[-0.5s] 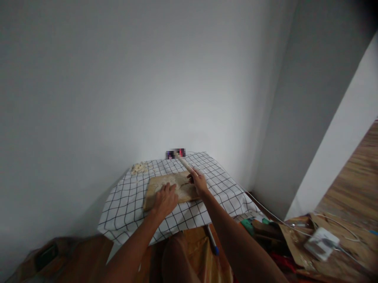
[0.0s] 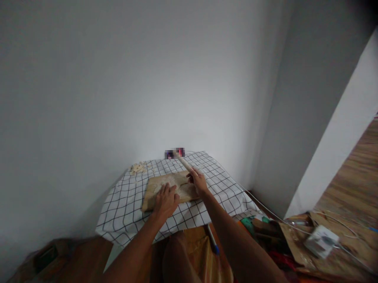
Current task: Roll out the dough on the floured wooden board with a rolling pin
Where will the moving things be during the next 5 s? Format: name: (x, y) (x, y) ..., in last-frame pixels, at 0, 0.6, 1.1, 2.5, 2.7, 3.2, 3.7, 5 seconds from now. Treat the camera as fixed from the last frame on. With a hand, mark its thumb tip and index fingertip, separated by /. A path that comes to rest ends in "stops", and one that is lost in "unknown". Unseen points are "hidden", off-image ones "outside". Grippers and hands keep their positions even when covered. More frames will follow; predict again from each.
wooden rolling pin: (189, 167) (189, 166) (190, 164) (189, 166) (190, 165) (193, 163) (181, 172) (173, 189)
left hand: (175, 194)/(176, 187) (169, 195)/(171, 187) (168, 194)/(168, 186) (177, 186)/(177, 183) (178, 186)/(178, 183) (178, 187)/(179, 184) (167, 181)/(171, 175) (161, 180)/(163, 179)
right hand: (191, 168)/(187, 168) (191, 169)/(189, 170) (190, 170)/(190, 171) (190, 170)/(191, 176) (191, 170)/(191, 175) (191, 170)/(192, 173) (181, 176)/(183, 176) (182, 184)/(182, 188)

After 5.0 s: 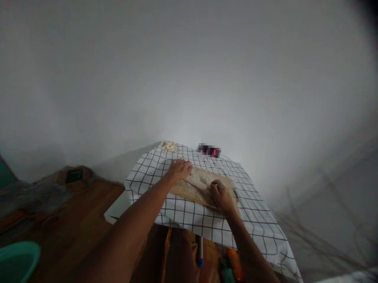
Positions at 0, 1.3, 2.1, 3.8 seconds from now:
left hand: (190, 167)/(190, 167) (201, 161)/(198, 163) (186, 165)/(188, 163) (188, 165)/(189, 163)
right hand: (213, 185)/(210, 188) (216, 185)/(212, 188) (209, 184)/(206, 188) (206, 190)/(201, 185)

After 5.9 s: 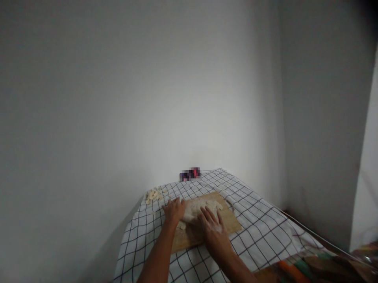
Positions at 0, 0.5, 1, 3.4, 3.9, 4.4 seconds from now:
wooden rolling pin: (190, 219) (195, 208) (196, 207) (195, 203) (194, 208) (198, 217)
left hand: (183, 202)/(183, 201) (187, 189)/(186, 192) (186, 192)/(185, 195) (187, 190)/(186, 193) (184, 198)/(183, 199) (187, 213)/(186, 207)
right hand: (204, 225)/(196, 216) (201, 199)/(202, 201) (203, 200)/(203, 198) (196, 185)/(197, 188) unknown

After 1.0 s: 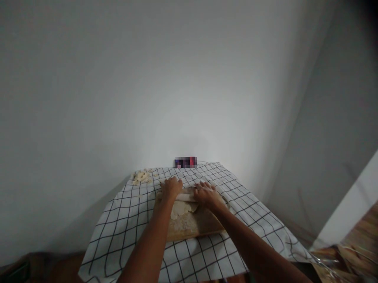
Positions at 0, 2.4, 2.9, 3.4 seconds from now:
wooden rolling pin: (186, 197) (186, 193) (185, 198) (188, 208)
left hand: (179, 180)/(177, 183) (180, 178)/(177, 181) (175, 186)/(173, 187) (178, 203)/(177, 196)
right hand: (196, 191)/(195, 189) (190, 175)/(190, 178) unknown

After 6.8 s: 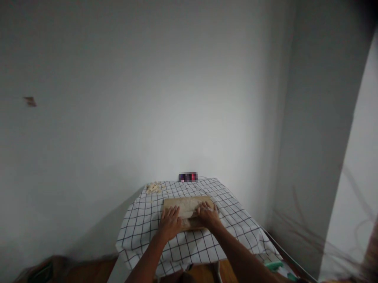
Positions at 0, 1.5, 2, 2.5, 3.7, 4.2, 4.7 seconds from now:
wooden rolling pin: (188, 215) (188, 204) (191, 206) (191, 214) (197, 200) (197, 200) (199, 204)
left hand: (178, 218)/(181, 210) (181, 191)/(179, 194) (184, 202)/(182, 200) (182, 221)/(186, 212) (193, 187)/(191, 188) (192, 191)/(190, 191) (193, 200)/(192, 197)
right hand: (199, 211)/(197, 211) (194, 189)/(194, 190) (198, 201)/(195, 199) (203, 215)/(200, 215) (204, 188)/(205, 189) unknown

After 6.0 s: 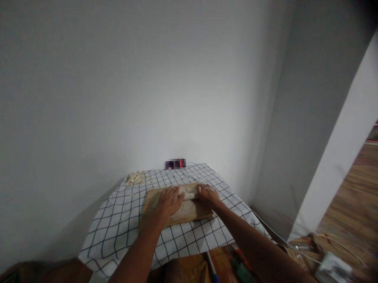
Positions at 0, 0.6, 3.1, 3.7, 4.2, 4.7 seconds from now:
wooden rolling pin: (188, 196) (188, 192) (188, 190) (190, 197) (188, 204) (187, 209)
left hand: (183, 194)/(182, 188) (182, 187)/(180, 184) (180, 188)/(180, 187) (181, 198)/(183, 192) (180, 213)/(183, 202) (178, 215)/(185, 208)

